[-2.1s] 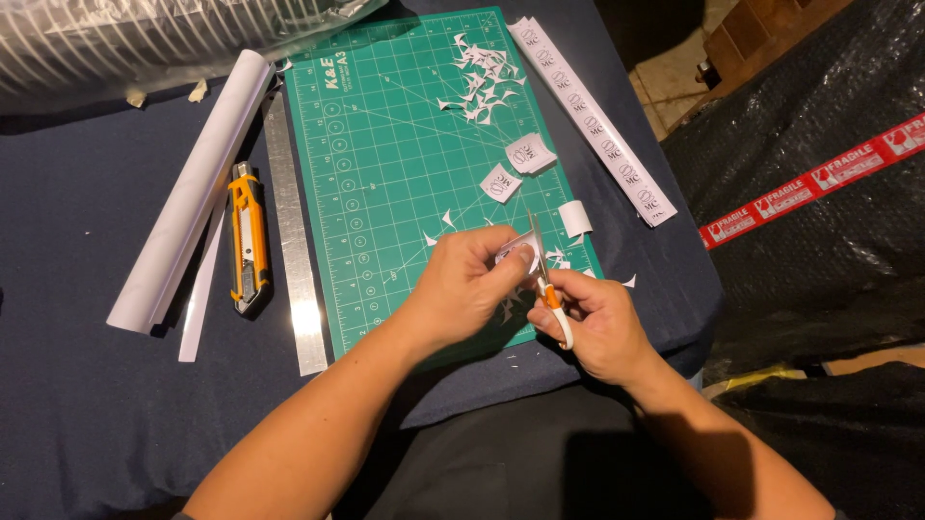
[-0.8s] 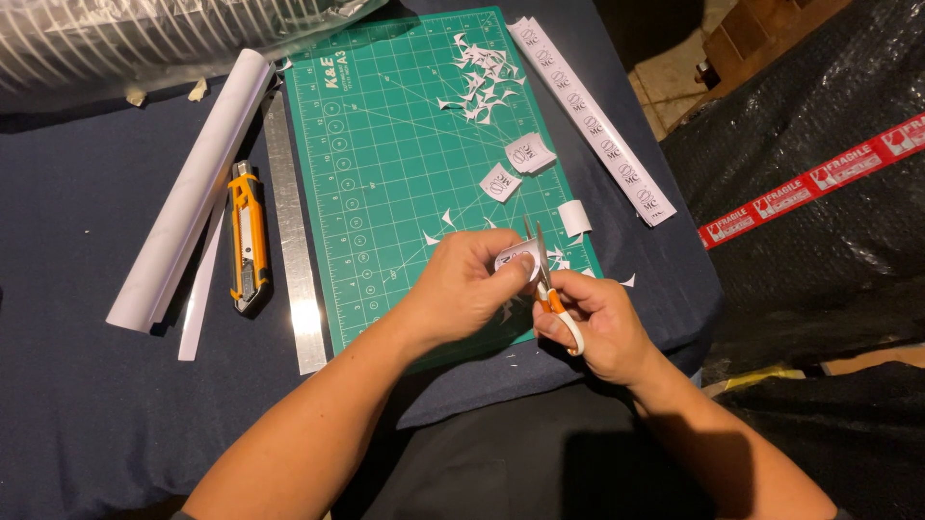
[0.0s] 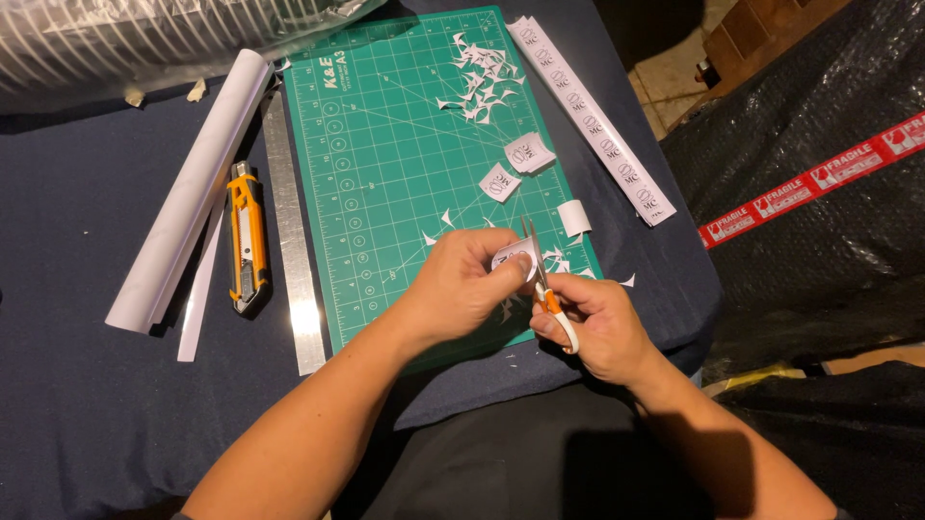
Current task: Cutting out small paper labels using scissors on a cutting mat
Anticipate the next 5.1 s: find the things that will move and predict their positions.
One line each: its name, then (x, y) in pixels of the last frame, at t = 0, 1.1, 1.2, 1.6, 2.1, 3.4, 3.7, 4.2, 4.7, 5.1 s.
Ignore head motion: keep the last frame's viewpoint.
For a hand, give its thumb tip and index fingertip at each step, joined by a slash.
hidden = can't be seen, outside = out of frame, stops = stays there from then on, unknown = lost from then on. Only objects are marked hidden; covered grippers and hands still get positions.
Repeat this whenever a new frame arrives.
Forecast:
left hand: (528, 262)/(525, 282) (524, 245)/(521, 276) (524, 245)/(522, 278) (526, 246)/(522, 277) (529, 249)/(521, 282) (528, 243)/(519, 276) (529, 244)/(520, 279) (527, 250)/(510, 282) (537, 257)/(527, 287) (534, 266)/(527, 293)

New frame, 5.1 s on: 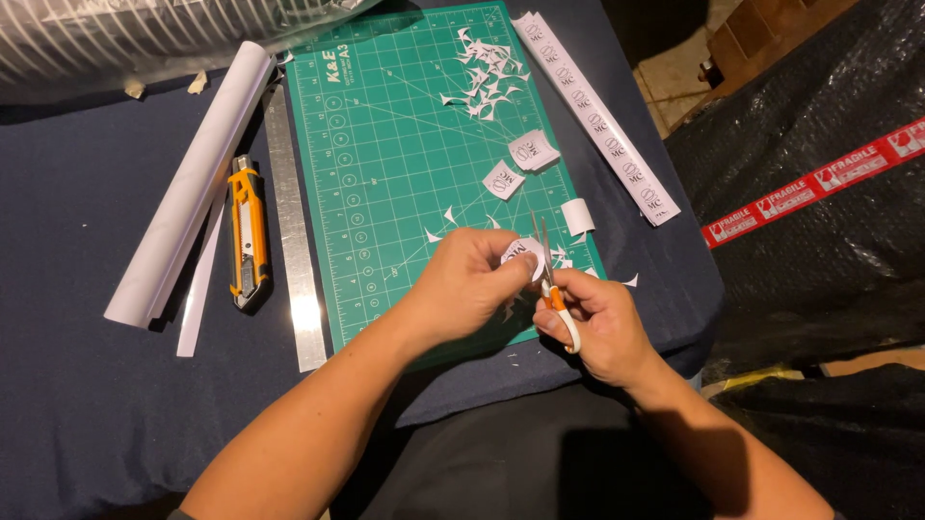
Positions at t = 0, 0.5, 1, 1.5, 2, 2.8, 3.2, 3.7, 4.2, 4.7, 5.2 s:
scissors with orange and white handles: (552, 285) (551, 288) (550, 288) (550, 285) (549, 285) (549, 289) (548, 291) (551, 294) (552, 297) (552, 299) (624, 245)
white printed paper label: (523, 257) (522, 259) (521, 260) (521, 253) (521, 255) (520, 261) (518, 263) (518, 268) (517, 272) (518, 274) (491, 212)
left hand: (538, 264)/(531, 291) (536, 262)/(528, 287) (531, 263)/(530, 288) (529, 249)/(530, 274) (531, 250)/(528, 274) (533, 257)/(531, 283) (533, 265)/(531, 285) (533, 269)/(529, 293) (533, 279)/(525, 300) (537, 282)/(529, 304) (492, 213)/(495, 216)
right hand: (532, 312)/(528, 292) (534, 318)/(529, 296) (535, 319)/(531, 291) (528, 314)/(525, 290) (529, 314)/(524, 291) (531, 320)/(527, 293) (534, 322)/(529, 293) (539, 324)/(531, 300) (544, 330)/(534, 304) (544, 333)/(534, 305) (603, 264)/(597, 243)

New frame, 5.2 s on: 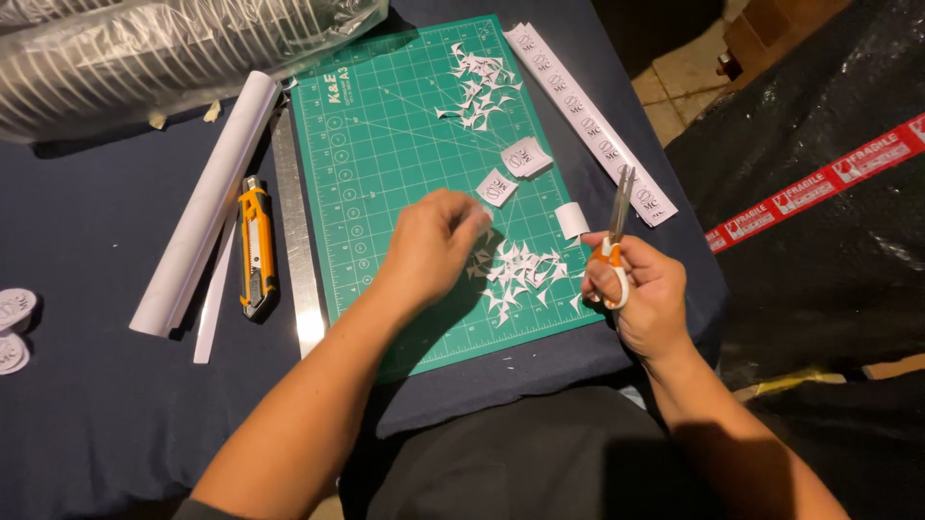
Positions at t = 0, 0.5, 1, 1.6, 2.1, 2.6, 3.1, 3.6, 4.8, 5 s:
scissors with orange and white handles: (613, 243) (610, 247) (605, 246) (605, 249) (633, 239) (617, 259) (580, 270) (585, 266) (571, 284) (574, 283)
white printed paper label: (483, 215) (381, 176) (374, 184) stops
white printed paper label: (496, 188) (496, 188) (503, 192) (533, 226) (572, 262) (548, 237) (559, 249) (548, 240) (546, 246) (547, 248)
left hand: (480, 216)/(484, 219) (376, 171)/(371, 159) (496, 188)/(485, 182) (522, 220)/(530, 205) (568, 257)/(567, 250) (549, 238)/(548, 231) (559, 247)/(563, 246) (546, 237)/(546, 236) (549, 242)/(557, 256) (547, 248)/(551, 262)
right hand: (591, 262)/(587, 241) (583, 269)/(583, 247) (580, 268)/(578, 241) (578, 274)/(579, 245) (589, 260)/(607, 227) (584, 279)/(580, 264) (558, 299)/(556, 279) (556, 290)/(557, 272) (552, 315)/(550, 294) (553, 315)/(553, 294)

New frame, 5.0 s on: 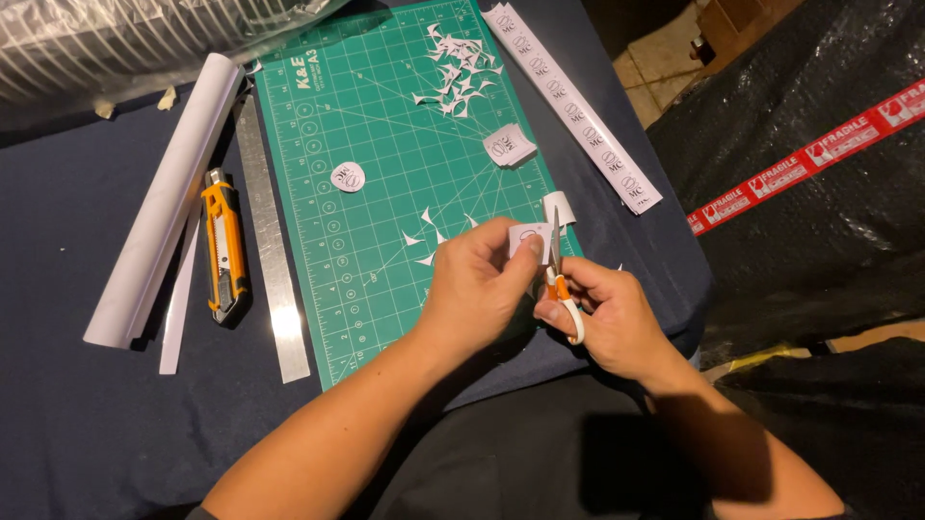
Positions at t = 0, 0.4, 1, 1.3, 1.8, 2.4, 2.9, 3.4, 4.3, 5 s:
left hand: (531, 243)/(535, 257) (532, 244)/(527, 265) (534, 241)/(533, 264) (529, 240)/(528, 262) (528, 239)/(530, 260) (526, 238)/(526, 262) (527, 240)/(527, 263) (532, 242)/(530, 263) (526, 246)/(521, 266) (530, 264)/(526, 282)

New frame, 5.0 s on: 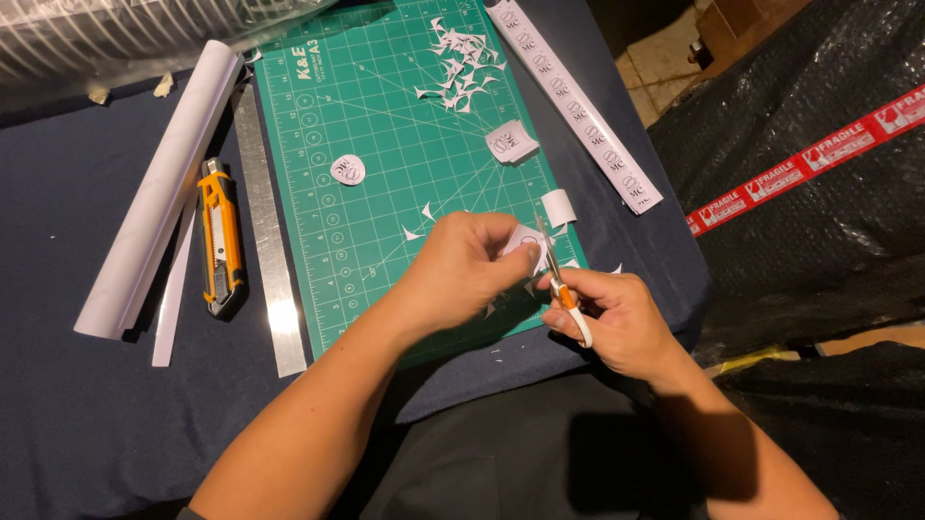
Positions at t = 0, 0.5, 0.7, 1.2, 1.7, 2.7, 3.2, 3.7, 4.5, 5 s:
scissors with orange and white handles: (559, 285) (562, 289) (563, 289) (561, 286) (564, 293) (600, 243) (603, 222) (599, 221) (552, 265) (553, 266)
white printed paper label: (526, 248) (524, 254) (526, 252) (526, 258) (525, 264) (529, 275) (533, 249) (530, 232) (523, 231) (523, 230)
left hand: (535, 260)/(530, 279) (525, 262)/(517, 279) (525, 265)/(519, 280) (534, 270)/(528, 288) (526, 274)/(519, 291) (533, 283)/(537, 300) (536, 256)/(536, 260) (533, 234)/(536, 239) (530, 231)/(535, 232) (530, 228)/(538, 231)
right hand: (545, 316)/(539, 286) (552, 324)/(544, 295) (551, 323)/(544, 297) (548, 317)/(541, 293) (553, 327)/(544, 300) (566, 275)/(573, 238) (550, 244)/(571, 212) (548, 245)/(567, 211) (526, 293)/(527, 279) (528, 291)/(527, 277)

